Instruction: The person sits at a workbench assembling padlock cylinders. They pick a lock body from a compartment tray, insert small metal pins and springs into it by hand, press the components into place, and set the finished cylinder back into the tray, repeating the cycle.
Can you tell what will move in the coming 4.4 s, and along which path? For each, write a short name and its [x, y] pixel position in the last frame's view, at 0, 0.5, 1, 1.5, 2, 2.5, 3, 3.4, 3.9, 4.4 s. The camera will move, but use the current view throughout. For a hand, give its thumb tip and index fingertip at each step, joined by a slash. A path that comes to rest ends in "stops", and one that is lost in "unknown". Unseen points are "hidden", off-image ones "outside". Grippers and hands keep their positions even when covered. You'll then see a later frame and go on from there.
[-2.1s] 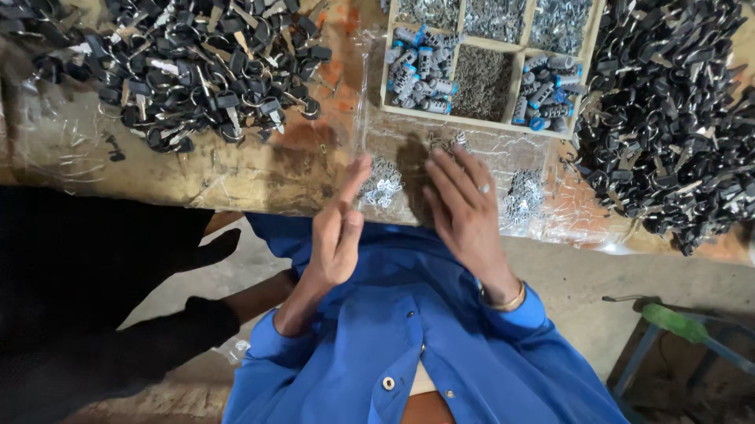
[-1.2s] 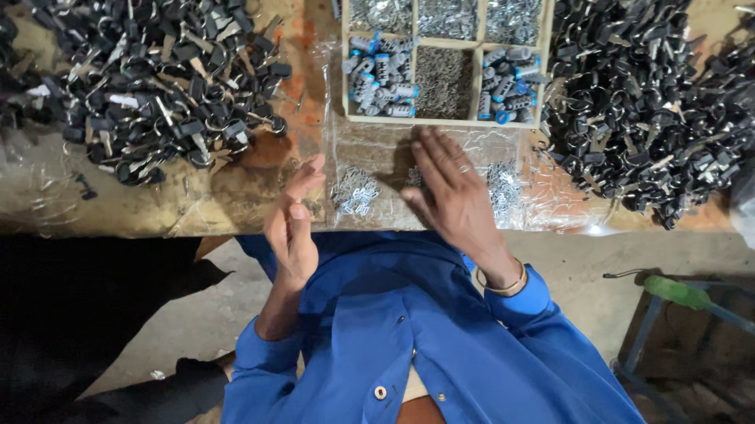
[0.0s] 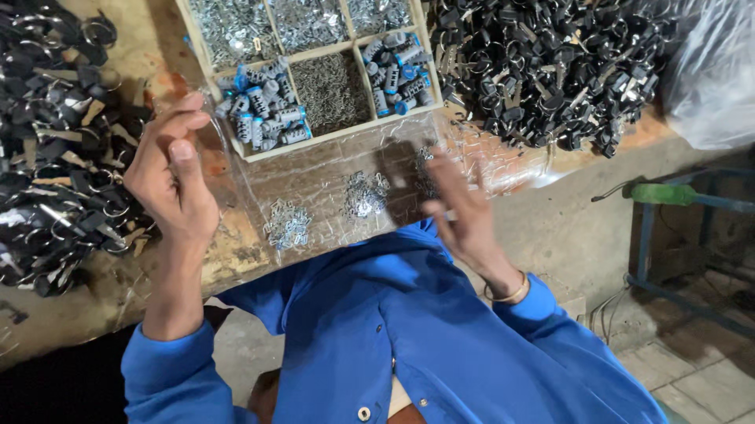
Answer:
black-headed keys on a ring: hidden hidden hidden hidden hidden hidden [501, 101] [415, 106] [423, 104] hidden
left hand: [180, 137]/[200, 122] [163, 139]/[193, 125] [171, 121]/[200, 109] [164, 107]/[192, 96] [176, 106]/[203, 96] [241, 101]/[235, 87] [385, 48]/[391, 21] [394, 20]/[420, 9] [413, 15]/outside [326, 66]/[323, 43]
right hand: [426, 201]/[433, 162] [434, 203]/[460, 158] [392, 223]/[402, 160] [347, 246]/[345, 181] [297, 276]/[273, 214] [454, 66]/[458, 49] [476, 91]/[487, 94] [418, 116]/[421, 98] [422, 103]/[425, 85] [349, 88]/[348, 75]

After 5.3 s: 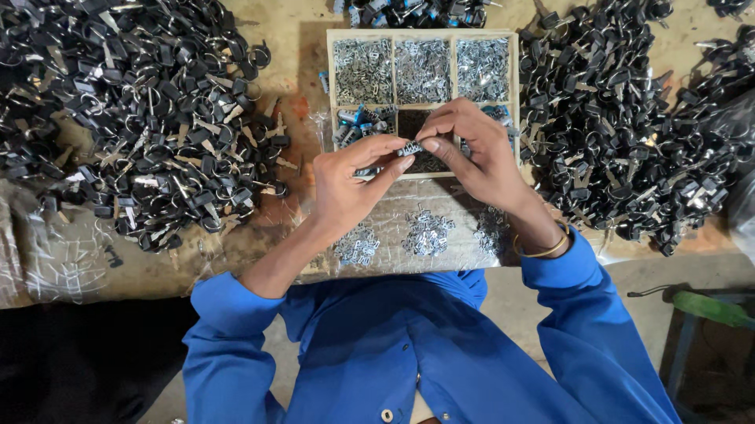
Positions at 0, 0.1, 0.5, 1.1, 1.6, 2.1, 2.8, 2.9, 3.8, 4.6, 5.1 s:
grey lock cylinder with blue cap: [409, 148] [409, 149] [409, 149] [413, 149] [415, 148] [409, 157] [411, 158] [407, 161] [402, 169] [406, 169] [416, 166]
left hand: [407, 160]/[401, 138] [405, 161]/[401, 141] [403, 163]/[400, 142] [405, 162]/[401, 145] [408, 162]/[402, 144] [408, 167]/[401, 149] [403, 172]/[397, 158] [403, 172]/[397, 158] [399, 177]/[394, 163] [399, 174]/[398, 160] [402, 173]/[401, 160]
right hand: [427, 145]/[426, 135] [427, 146]/[425, 136] [437, 163]/[422, 143] [428, 141]/[429, 134] [430, 142]/[435, 134] [422, 155]/[420, 144] [430, 154]/[428, 145] [425, 162]/[422, 152] [408, 173]/[409, 163] [414, 168]/[414, 157] [428, 158]/[425, 150]

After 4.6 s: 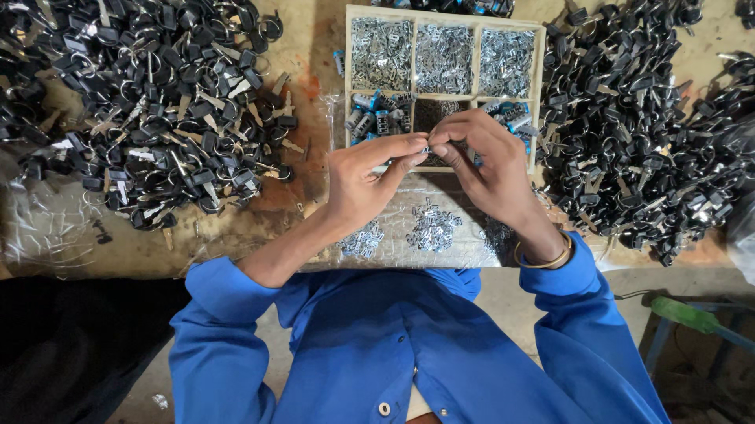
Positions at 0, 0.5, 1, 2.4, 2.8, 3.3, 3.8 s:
grey lock cylinder with blue cap: [426, 148] [437, 147] [436, 149] [436, 158] stops
left hand: [418, 154]/[419, 139] [420, 153]/[422, 138] [420, 156]/[422, 143] [421, 163]/[423, 151] stops
right hand: [435, 149]/[437, 137] [446, 140]/[445, 131] [451, 136]/[454, 127] [452, 158]/[449, 146] [451, 158]/[448, 146] [455, 158]/[449, 146] [449, 164]/[448, 155]

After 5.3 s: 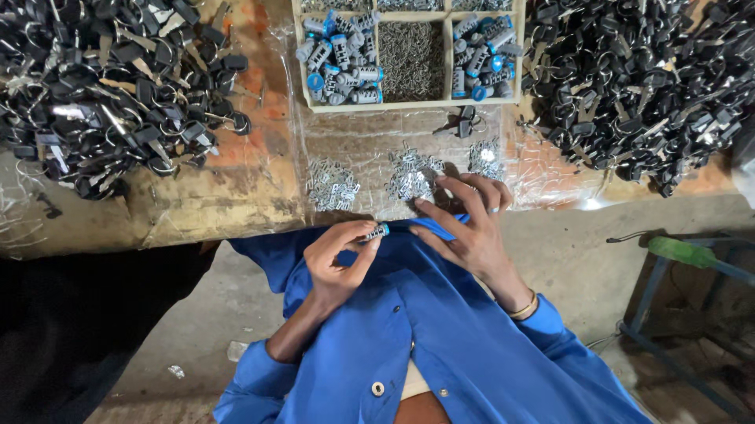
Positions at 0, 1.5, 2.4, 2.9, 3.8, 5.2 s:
grey lock cylinder with blue cap: [375, 232] [367, 214] [374, 212] [376, 212] [378, 213] [389, 212]
left hand: [374, 239]/[368, 223] [364, 227]/[358, 214] [373, 226]/[364, 213] [373, 224]/[366, 213] [375, 227]/[367, 215] [389, 225]/[380, 212]
right hand: [416, 230]/[421, 207] [380, 218]/[371, 203] [388, 216]/[392, 208] [386, 220]/[395, 207] [392, 222]/[393, 213] [407, 219]/[408, 215]

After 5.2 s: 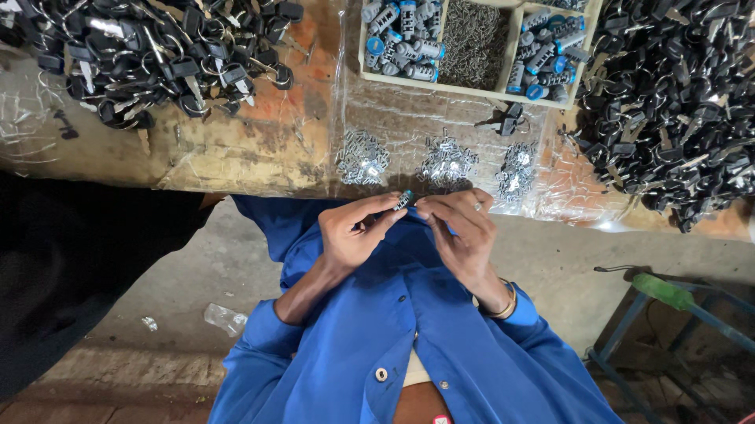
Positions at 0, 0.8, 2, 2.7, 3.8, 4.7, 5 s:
grey lock cylinder with blue cap: [402, 200] [418, 211] [418, 204] stops
left hand: [399, 214]/[393, 199] [413, 222]/[407, 210] [406, 219]/[408, 202] [410, 218]/[406, 203] [413, 217]/[407, 201] stops
right hand: [421, 211]/[423, 206] [462, 209]/[469, 193] [423, 215]/[434, 196] [468, 217]/[489, 196] [465, 217]/[468, 214] [469, 217]/[477, 210] [427, 219]/[449, 206]

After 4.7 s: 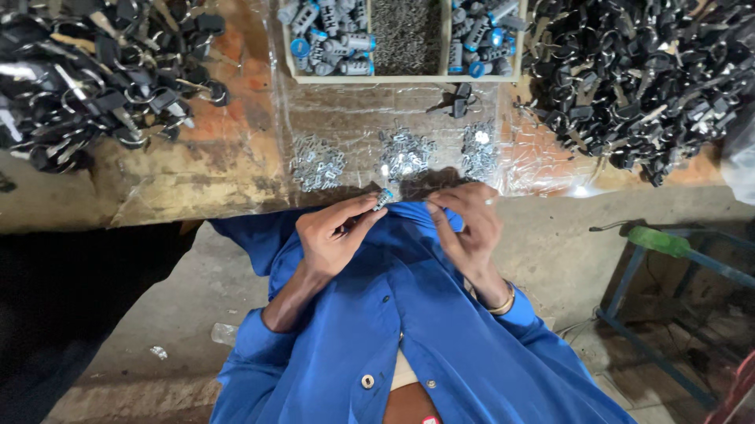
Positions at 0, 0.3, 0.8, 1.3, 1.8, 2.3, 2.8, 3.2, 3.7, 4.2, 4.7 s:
grey lock cylinder with blue cap: [382, 199] [384, 198] [381, 203] [378, 208] [362, 207] [378, 213] hidden hidden hidden hidden hidden
black-headed keys on a ring: [457, 100] [457, 100] [457, 100] [482, 180] [397, 209] [402, 219] hidden hidden hidden hidden hidden
black-headed keys on a ring: hidden hidden hidden hidden hidden hidden hidden [573, 113] [574, 123] [557, 129] [485, 102]
left hand: [378, 212]/[370, 199] [374, 214]/[373, 198] [380, 228]/[387, 216] [375, 210]/[372, 198] [363, 206]/[356, 195] [378, 224]/[375, 210] [396, 256]/[388, 229] [394, 228]/[390, 191] [436, 125]/[430, 100] [517, 4]/outside outside
right hand: [433, 204]/[438, 197] [391, 213]/[409, 198] [389, 231]/[396, 213] [474, 175]/[488, 158] [394, 213]/[402, 203] [390, 221]/[397, 213] [555, 68]/[565, 50] [555, 103]/[579, 84] [564, 110]/[575, 102] [538, 117]/[554, 127] [475, 115]/[483, 100]

